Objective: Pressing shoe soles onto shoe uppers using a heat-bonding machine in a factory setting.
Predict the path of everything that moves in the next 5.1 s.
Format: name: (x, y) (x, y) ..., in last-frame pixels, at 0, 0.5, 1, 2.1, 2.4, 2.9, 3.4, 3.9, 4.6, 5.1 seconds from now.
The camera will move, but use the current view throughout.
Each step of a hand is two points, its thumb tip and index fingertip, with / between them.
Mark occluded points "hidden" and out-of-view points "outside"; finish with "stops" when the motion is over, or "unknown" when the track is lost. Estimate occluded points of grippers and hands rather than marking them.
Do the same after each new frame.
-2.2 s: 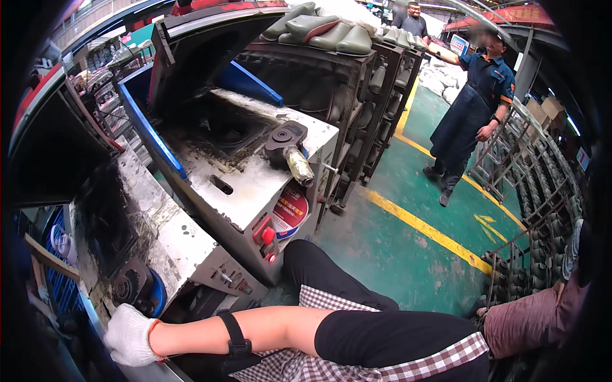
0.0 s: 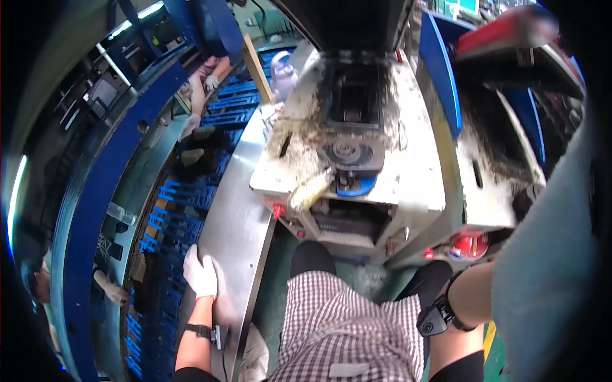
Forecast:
red press lid with black handle: (356, 21) (356, 21) (356, 21) (356, 21) (356, 21) outside (363, 36) (364, 78) (378, 75) (377, 73)
press latch with tape-wrapped lever: (346, 155) (346, 155) (346, 155) (346, 155) (346, 155) (346, 155) (346, 155) (349, 153) (394, 157) (415, 168)
black leather shoe on a last: (143, 275) (142, 271) (145, 277) (357, 87) (360, 97) (360, 96) hidden hidden hidden hidden
left hand: (206, 255)/(195, 247) (144, 272)/(155, 272) (130, 256)/(139, 258) (283, 86)/(278, 64) (267, 3)/outside outside unknown

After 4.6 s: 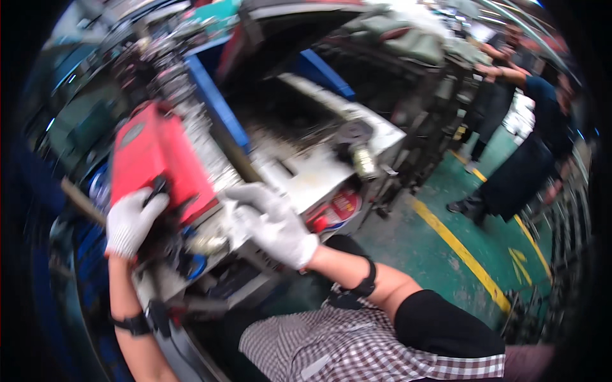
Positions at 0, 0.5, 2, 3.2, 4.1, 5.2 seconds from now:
red press lid with black handle: (156, 162) (156, 159) (154, 163) (155, 163) (147, 177) (147, 177)
press latch with tape-wrapped lever: (182, 239) (186, 244) (168, 247) (173, 246) (163, 246) (163, 246)
left hand: (160, 201)/(150, 209) (148, 199)/(134, 210) (156, 196)/(143, 206) (164, 202)/(153, 191) (153, 365)/(143, 369) (152, 365)/(147, 364)
right hand: (243, 212)/(233, 188) (229, 205)/(224, 174) (185, 256)/(174, 222) (184, 252)/(184, 232) (177, 257)/(169, 223) (176, 249)/(159, 218)

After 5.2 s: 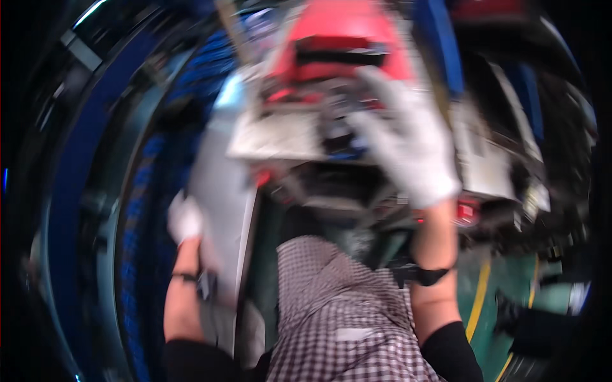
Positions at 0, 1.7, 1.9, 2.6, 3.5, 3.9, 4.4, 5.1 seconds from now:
black leather shoe on a last: hidden (179, 111) (179, 111) (158, 122) (166, 216) (157, 338) outside (154, 379)
left hand: (187, 199)/(182, 194) (183, 192)/(184, 182) (186, 173)/(179, 155) (192, 91)/(197, 96) (172, 252)/(184, 195) (170, 352)/(162, 306) outside/(155, 359) outside/(152, 352)
right hand: (361, 121)/(368, 79) (367, 122)/(367, 94) (370, 123)/(372, 97) (379, 136)/(407, 112) (364, 117)/(360, 89) (367, 99)/(357, 77) (367, 86)/(358, 70) (365, 89)/(355, 72)

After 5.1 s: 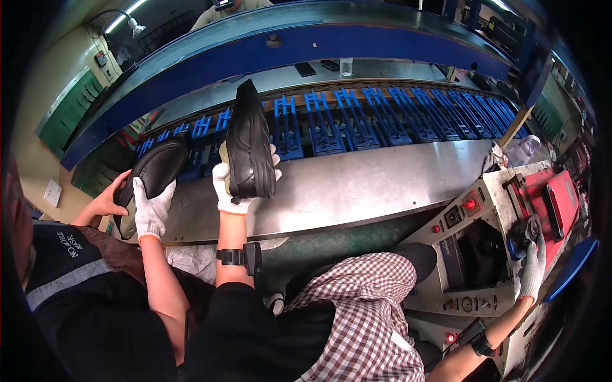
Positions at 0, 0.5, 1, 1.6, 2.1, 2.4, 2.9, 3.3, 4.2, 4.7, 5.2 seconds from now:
black leather shoe on a last: (249, 143) (256, 141) (260, 138) (262, 136) (266, 135) (270, 137) (277, 135) (280, 130) (396, 117) (434, 86) (446, 103)
left hand: (225, 167)/(261, 139) (230, 167)/(267, 137) (233, 165)/(272, 133) (239, 167)/(275, 130) (245, 166)/(280, 129) (248, 164)/(282, 129) (254, 160)/(292, 128) (257, 157)/(290, 126) (381, 116)/(388, 121) (442, 104)/(426, 86) (444, 138)/(441, 121)

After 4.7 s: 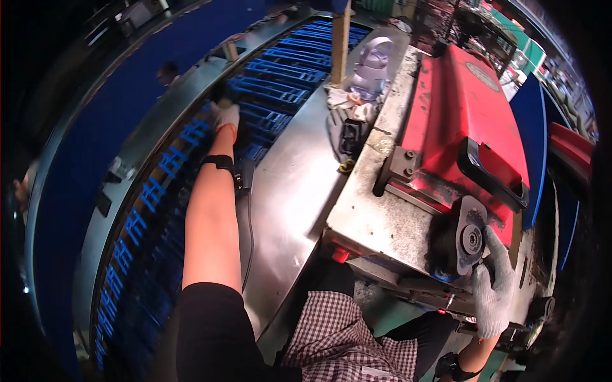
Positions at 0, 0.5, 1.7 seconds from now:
press latch with tape-wrapped lever: (471, 236) (471, 236) (474, 223)
black leather shoe on a last: (222, 95) (233, 128) hidden
left hand: (246, 104)/(217, 99) (264, 176)/(248, 149) (461, 173)/(477, 139)
right hand: (484, 273)/(489, 234) (471, 257)/(480, 220) (462, 245)/(461, 206)

